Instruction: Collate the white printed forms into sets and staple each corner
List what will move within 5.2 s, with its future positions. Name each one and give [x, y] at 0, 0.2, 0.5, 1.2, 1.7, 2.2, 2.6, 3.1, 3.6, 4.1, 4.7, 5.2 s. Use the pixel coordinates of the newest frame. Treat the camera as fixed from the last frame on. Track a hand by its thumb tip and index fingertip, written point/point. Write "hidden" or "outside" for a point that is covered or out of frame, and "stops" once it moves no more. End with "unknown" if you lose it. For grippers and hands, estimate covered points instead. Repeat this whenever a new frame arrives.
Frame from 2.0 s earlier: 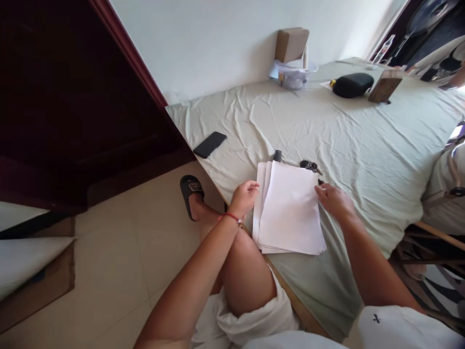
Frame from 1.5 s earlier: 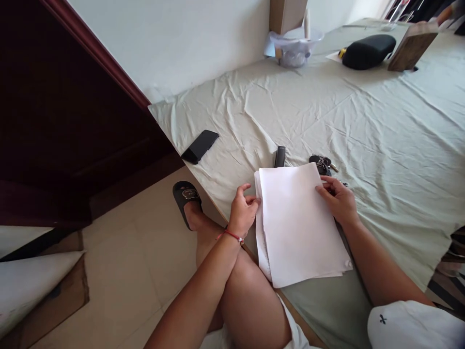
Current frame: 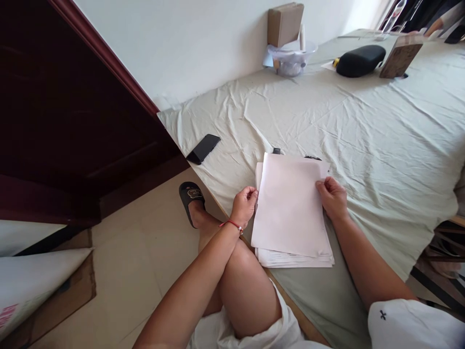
stack of white printed forms: [292, 208] [294, 208] [293, 211] [300, 218] [289, 221] [292, 221] [297, 220] [297, 226] [294, 226] [290, 229] [293, 222] [294, 211]
left hand: [258, 191]/[259, 195] [258, 191]/[258, 194] [256, 190]/[257, 192] [263, 193]/[265, 195] [260, 188]/[260, 194] [265, 191]/[263, 197] [272, 191]/[270, 196] [273, 191]/[272, 198] [273, 188]/[271, 194] [270, 189]/[277, 186] [279, 197]/[279, 207] [274, 196]/[282, 198]
right hand: [317, 182]/[318, 186] [323, 181]/[320, 186] [317, 182]/[320, 188] [321, 182]/[326, 191] [318, 186]/[324, 195] [316, 187]/[322, 196] [325, 176]/[326, 159] [286, 170]/[278, 160] [280, 165]/[275, 169] [270, 173]/[271, 180] [265, 159]/[266, 167] [327, 192]/[318, 192]

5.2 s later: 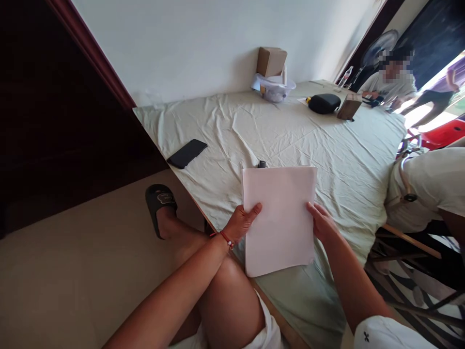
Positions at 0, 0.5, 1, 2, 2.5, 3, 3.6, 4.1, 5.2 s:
stack of white printed forms: [280, 218] [283, 222] [282, 230] [280, 234] [278, 243] [279, 243] [284, 248] [288, 252] [289, 257]
left hand: [263, 204]/[268, 206] [260, 203]/[260, 200] [257, 202]/[258, 201] [258, 206]/[260, 204] [255, 202]/[250, 191] [259, 205]/[255, 193] [264, 211]/[259, 193] [267, 217]/[266, 211] [269, 221]/[268, 217]
right hand: [306, 202]/[297, 202] [300, 211]/[297, 218] [298, 213]/[294, 224] [296, 190]/[292, 181] [292, 206]/[287, 211] [296, 201]/[288, 193] [294, 193]/[291, 197] [289, 194]/[282, 192] [273, 205]/[268, 202]

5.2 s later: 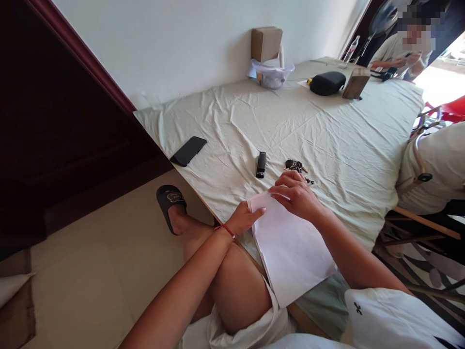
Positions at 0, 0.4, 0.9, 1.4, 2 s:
right hand: [273, 194]/[269, 192] [276, 196]/[272, 196] [272, 193]/[271, 195] [262, 203]/[251, 197] [265, 198]/[254, 189]

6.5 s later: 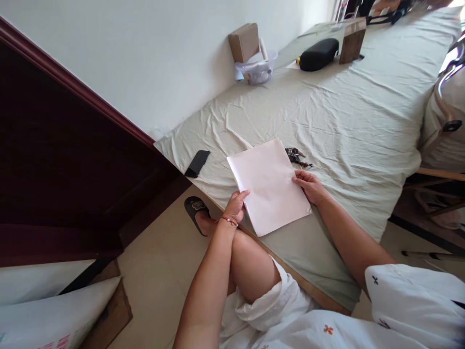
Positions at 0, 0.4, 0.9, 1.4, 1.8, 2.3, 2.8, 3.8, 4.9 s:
stack of white printed forms: [270, 187] [269, 187] [269, 184] [271, 185] [272, 184] [276, 180] [277, 179] [276, 180] [275, 184]
left hand: [255, 191]/[254, 189] [254, 190]/[251, 187] [248, 190]/[243, 183] [253, 192]/[248, 184] [243, 187]/[243, 181] [243, 185]/[238, 176] [245, 187]/[246, 183] [245, 185]/[236, 180] [248, 191]/[248, 185]
right hand: [292, 179]/[291, 176] [292, 180]/[294, 175] [294, 177]/[296, 173] [293, 178]/[294, 166] [292, 180]/[291, 171] [296, 176]/[298, 170] stops

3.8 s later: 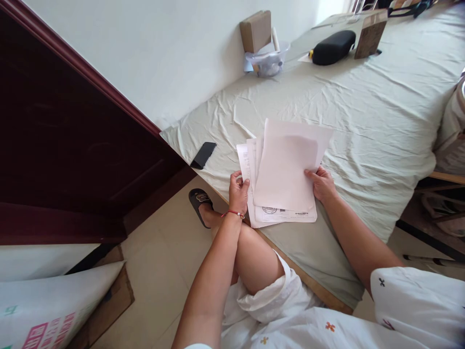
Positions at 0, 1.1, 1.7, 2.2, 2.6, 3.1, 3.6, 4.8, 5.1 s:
stack of white printed forms: [284, 175] [282, 179] [284, 176] [286, 176] [284, 179] [284, 181] [281, 184] stops
left hand: [252, 178]/[242, 173] [254, 185]/[255, 179] stops

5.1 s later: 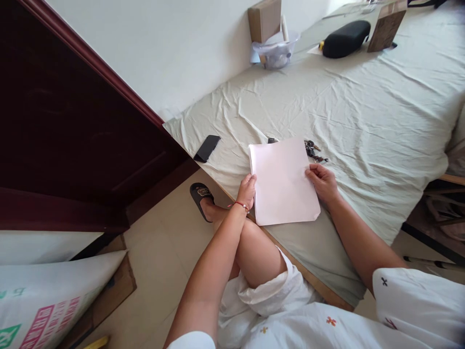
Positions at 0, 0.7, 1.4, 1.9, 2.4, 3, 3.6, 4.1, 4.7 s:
stack of white printed forms: [283, 182] [282, 180] [287, 178] [292, 188] [310, 205] [306, 211] [308, 216] [306, 216] [306, 209]
left hand: [260, 174]/[260, 175] [259, 172]/[260, 173] [260, 172]/[263, 168] [259, 166]/[264, 165] [284, 168]/[288, 172] [284, 175]/[287, 178] [286, 178]/[288, 182] [287, 178]/[288, 182] [276, 178]/[274, 186]
right hand: [305, 172]/[304, 170] [305, 171]/[306, 167] [308, 172]/[305, 174] [312, 181]/[311, 186] [331, 186]/[333, 184] [277, 172]/[268, 169] [275, 175]/[273, 180] [273, 173]/[272, 177] [279, 158]/[279, 163]

